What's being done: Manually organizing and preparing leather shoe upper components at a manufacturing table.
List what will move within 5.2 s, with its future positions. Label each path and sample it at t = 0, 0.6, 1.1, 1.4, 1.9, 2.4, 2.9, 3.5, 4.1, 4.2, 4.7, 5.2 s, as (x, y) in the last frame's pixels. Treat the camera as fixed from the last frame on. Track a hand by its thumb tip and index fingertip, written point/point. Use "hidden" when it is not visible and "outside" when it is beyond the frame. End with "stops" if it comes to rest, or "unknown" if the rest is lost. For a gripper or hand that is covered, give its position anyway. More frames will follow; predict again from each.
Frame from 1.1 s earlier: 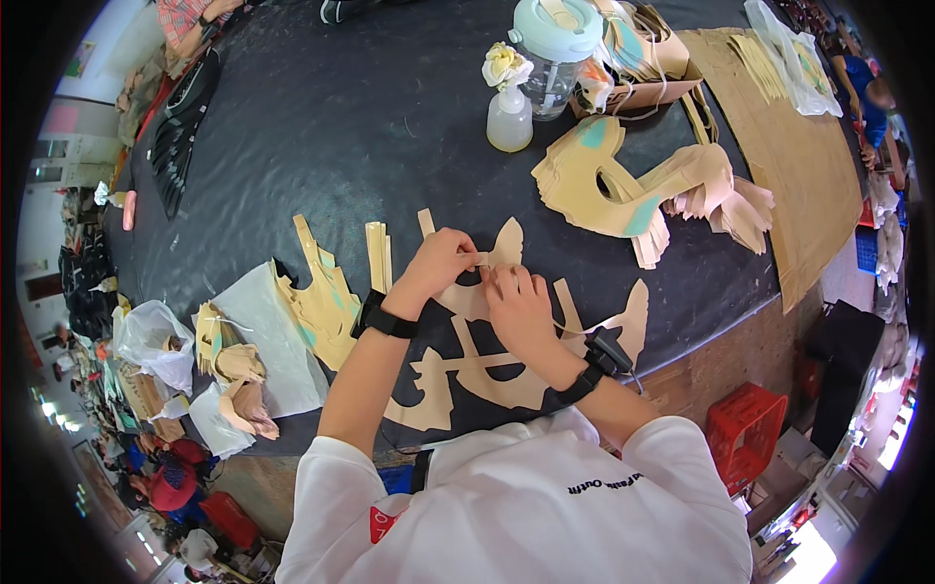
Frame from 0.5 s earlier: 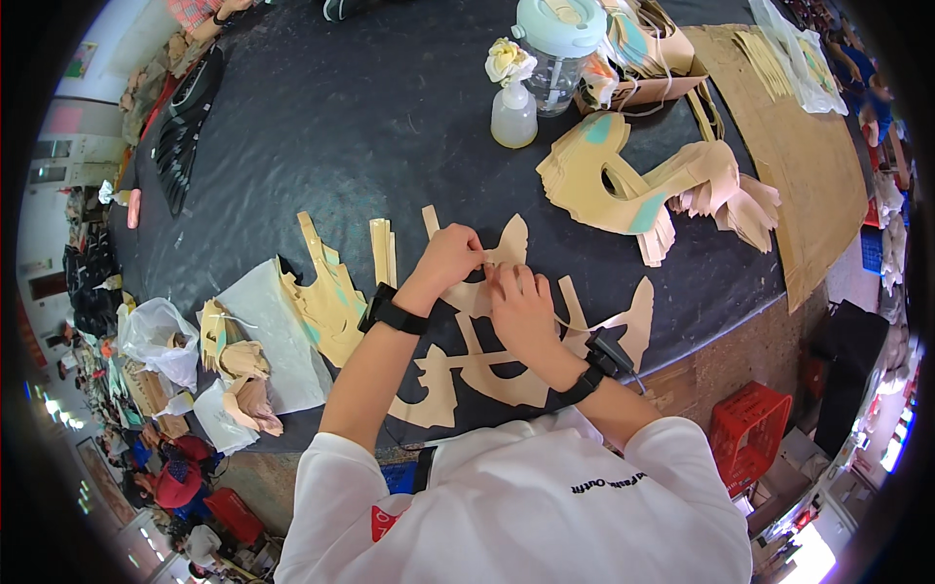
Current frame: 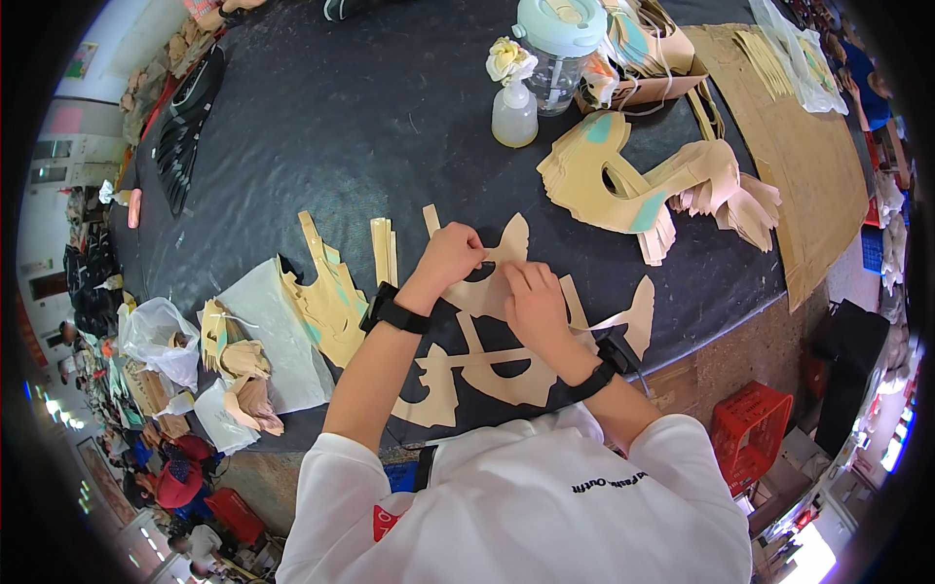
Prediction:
narrow beige leather strip: (486, 254) (486, 253) (486, 254) (486, 254) (484, 255) (468, 257) (433, 277) stops
stack of beige leather strips: (383, 251) (383, 251) (383, 251) (383, 251) (383, 251) (383, 251) (383, 251) (383, 251) (390, 258) (391, 270) (401, 279) (401, 279)
narrow beige leather strip: hidden hidden hidden hidden hidden hidden hidden (398, 297) (347, 407) (334, 411) (427, 367) (448, 375)
right hand: (510, 294)/(503, 263) (509, 281)/(507, 251) (510, 279)/(509, 251) (510, 278)/(509, 253) (509, 279)/(507, 253) (498, 279)/(494, 249) (506, 278)/(498, 243) (470, 302)/(468, 267) (385, 254)/(398, 228) (383, 282)/(392, 253) (423, 376)/(409, 360) (456, 381)/(451, 378)

